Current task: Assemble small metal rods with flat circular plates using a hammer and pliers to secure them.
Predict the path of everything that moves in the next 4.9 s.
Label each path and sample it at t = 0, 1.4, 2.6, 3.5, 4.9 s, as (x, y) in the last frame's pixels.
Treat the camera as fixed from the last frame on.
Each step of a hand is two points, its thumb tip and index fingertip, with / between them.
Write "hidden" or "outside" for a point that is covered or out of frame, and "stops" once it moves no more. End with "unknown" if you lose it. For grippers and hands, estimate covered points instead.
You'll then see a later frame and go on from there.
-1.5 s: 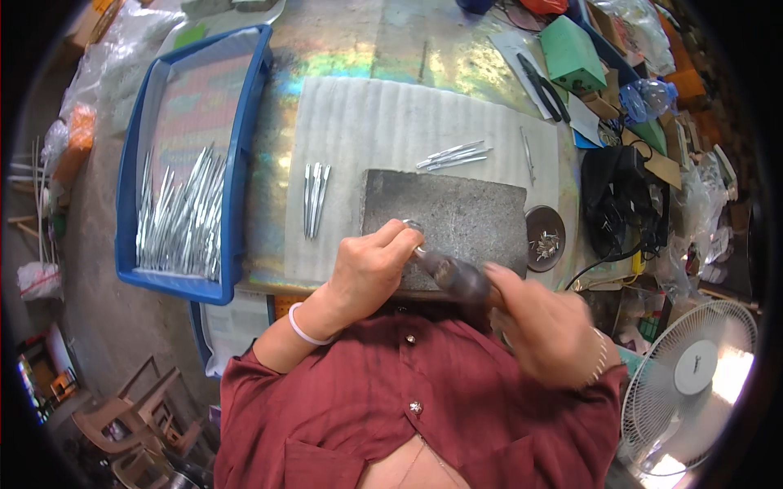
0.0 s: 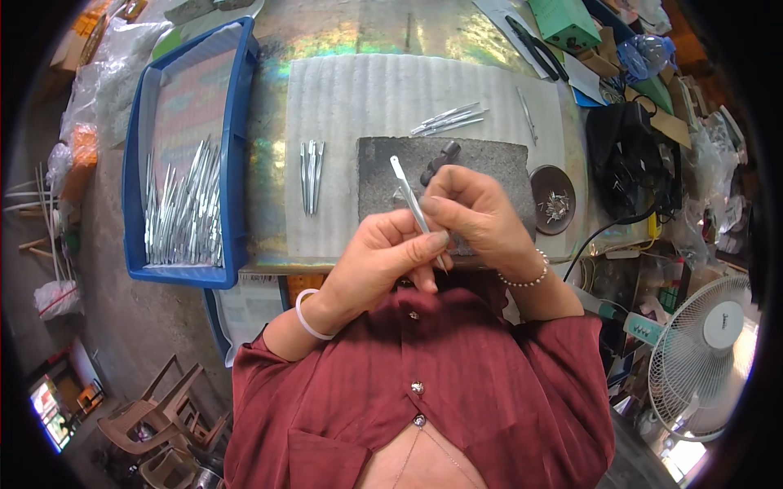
ball-peen hammer with wooden handle: (439, 166) (439, 166) (439, 166) (439, 166) (465, 190)
plain tapered metal rod: (416, 213) (371, 235) (414, 220) (423, 255) (356, 195)
metal rod with small round fittings: (527, 115) (530, 105) (421, 217) (433, 251) (519, 104)
left hand: (434, 232)/(446, 240) (369, 220)/(384, 208) (414, 242)/(405, 234) (440, 223)/(427, 228) (387, 207)/(388, 201)
right hand: (431, 201)/(434, 209) (532, 107)/(534, 96) (415, 231)/(420, 218) (437, 187)/(445, 198) (483, 215)/(484, 180)

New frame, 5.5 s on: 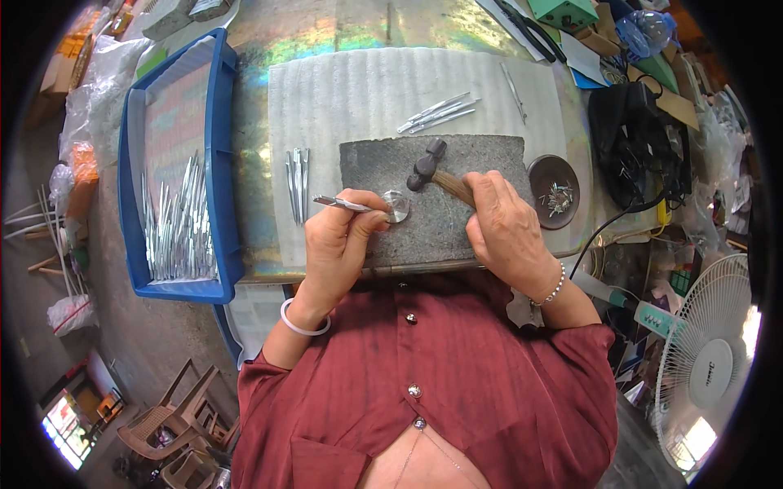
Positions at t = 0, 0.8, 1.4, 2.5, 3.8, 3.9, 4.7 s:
ball-peen hammer with wooden handle: (454, 186) (454, 184) (427, 200) (456, 272) (428, 183) stops
plain tapered metal rod: (350, 205) (350, 204) (405, 240) (410, 232) (425, 256) (427, 260) (416, 293)
left hand: (379, 212)/(380, 208) (379, 210)/(381, 208) (387, 231)/(400, 216) (394, 228)/(403, 219) (430, 298)/(438, 294) (432, 301)/(441, 297) (411, 316)/(438, 329)
right hand: (479, 218)/(474, 180) (483, 212)/(473, 179) (418, 267)/(414, 228) (487, 295)/(477, 251) (437, 228)/(425, 217) (430, 230)/(417, 232) (401, 303)/(413, 287)

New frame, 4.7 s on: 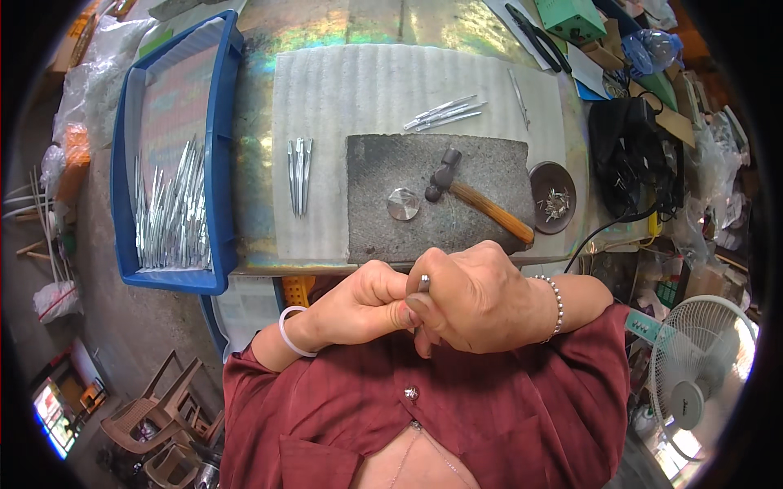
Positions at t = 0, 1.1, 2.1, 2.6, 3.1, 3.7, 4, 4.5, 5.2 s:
plain tapered metal rod: (423, 291) (387, 206) (414, 223) (406, 263) (420, 267) (447, 256) (448, 252) (418, 264) (415, 269)
metal rod with small round fittings: (519, 98) (473, 222) (417, 222) (407, 264) (423, 270) (453, 258) (455, 254) (424, 263) (420, 270)
left hand: (419, 313)/(442, 327) (386, 220)/(400, 198) (407, 248)/(409, 234) (415, 227)/(406, 237) (438, 233)/(423, 243) (469, 223)/(456, 238) (473, 221)/(457, 235) (438, 232)/(425, 244) (430, 233)/(420, 248)
right hand: (409, 300)/(422, 285) (481, 193)/(468, 186) (409, 233)/(416, 221) (416, 183)/(428, 204) (439, 187)/(445, 208) (482, 187)/(480, 208) (487, 186)/(479, 203) (451, 190)/(452, 209) (444, 196)/(445, 217)

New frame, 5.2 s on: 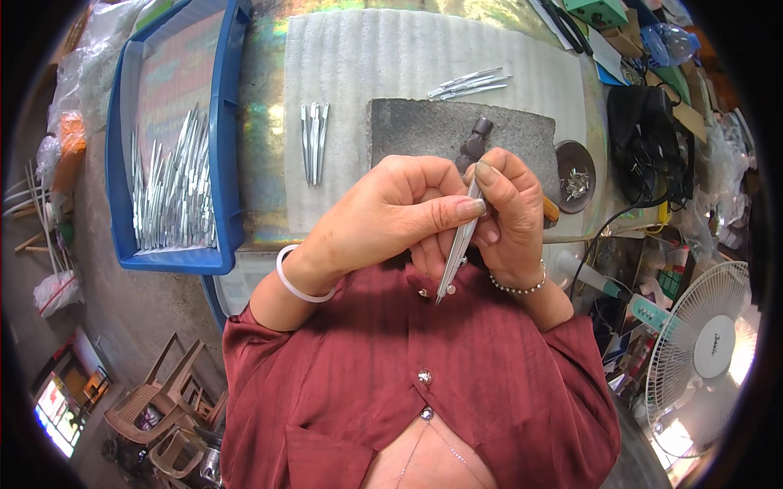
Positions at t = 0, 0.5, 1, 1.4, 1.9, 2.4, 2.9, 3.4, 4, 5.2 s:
plain tapered metal rod: (455, 242) (471, 238) (478, 232) (492, 226) (497, 217) (471, 227) (467, 221) (455, 196) (370, 138) (415, 246)
metal rod with small round fittings: (464, 243) (477, 239) (483, 233) (497, 227) (500, 219) (481, 228) (478, 221) (534, 165) (553, 83) (553, 83)
left hand: (474, 203)/(460, 219) (497, 203)/(477, 218) (504, 192)/(484, 212) (525, 191)/(500, 207) (531, 181)/(508, 198) (508, 196)/(478, 210) (500, 178)/(476, 200) (467, 172)/(451, 184) (348, 122)/(358, 112) (413, 245)/(420, 238)
right hand: (485, 165)/(485, 188) (506, 167)/(505, 186) (514, 165)/(510, 184) (534, 161)/(524, 176) (536, 156)/(528, 171) (515, 160)/(509, 172) (513, 152)/(500, 170) (568, 102)/(554, 116) (490, 141)/(488, 96) (410, 212)/(407, 209)

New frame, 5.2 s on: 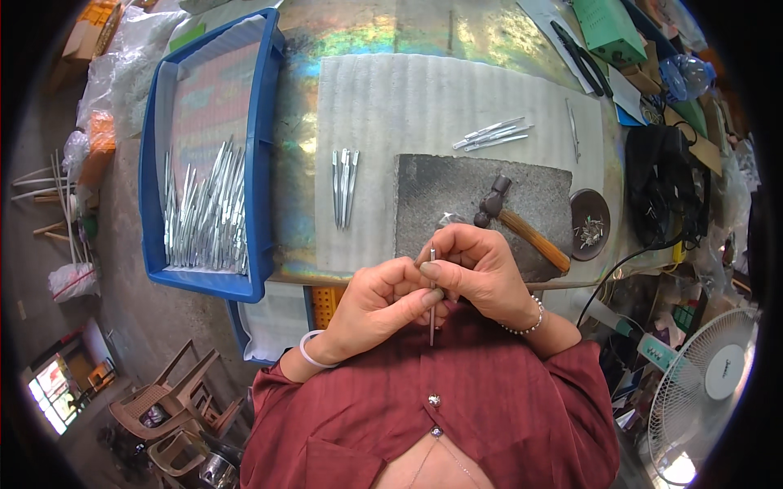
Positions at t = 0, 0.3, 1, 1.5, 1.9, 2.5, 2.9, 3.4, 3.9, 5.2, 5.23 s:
plain tapered metal rod: (432, 297) (428, 287) (429, 283) (433, 290) (439, 289) (438, 284) (436, 282) (443, 250) (460, 242) (459, 274) (459, 274)
left hand: (431, 296)/(437, 289) (426, 286)/(434, 281) (429, 281)/(434, 276) (446, 293)/(422, 286) (447, 287)/(436, 281) (442, 287)/(444, 281) (436, 285)/(442, 275) (447, 253)/(446, 245) (466, 244)/(461, 237) (474, 284)/(448, 275) (474, 284)/(448, 276)
right hand: (430, 268)/(427, 264) (424, 258)/(421, 254) (426, 249)/(420, 249) (443, 253)/(426, 249) (445, 253)/(432, 249) (438, 255)/(445, 252) (432, 248)/(437, 246) (441, 209)/(436, 212) (460, 202)/(453, 206) (477, 235)/(458, 239) (477, 236)/(458, 239)

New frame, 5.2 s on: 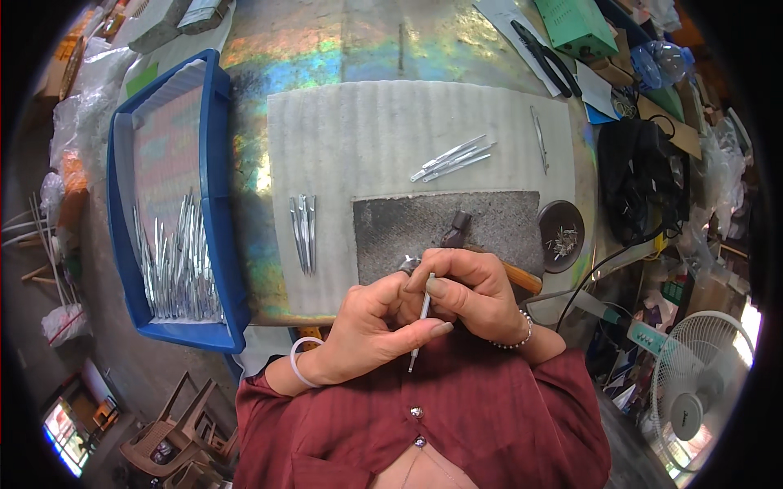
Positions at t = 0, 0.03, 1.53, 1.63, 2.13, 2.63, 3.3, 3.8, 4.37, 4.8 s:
plain tapered metal rod: (421, 322) (421, 322) (419, 313) (415, 314) (376, 308) (379, 313) (390, 319) (396, 314) (384, 321) (358, 327)
left hand: (439, 326)/(412, 319) (439, 326)/(412, 320) (420, 318)/(427, 309) (412, 316)/(421, 307) (376, 307)/(395, 298) (388, 314)/(391, 307) (410, 323)/(388, 319) (418, 315)/(388, 314) (387, 325)/(394, 317) (362, 329)/(376, 318)
right hand: (433, 287)/(416, 289) (434, 288)/(416, 289) (417, 282)/(400, 274) (406, 287)/(389, 277) (363, 276)/(344, 271) (369, 282)/(349, 272) (388, 289)/(367, 275) (396, 283)/(376, 271) (375, 293)/(357, 285) (345, 291)/(333, 291)

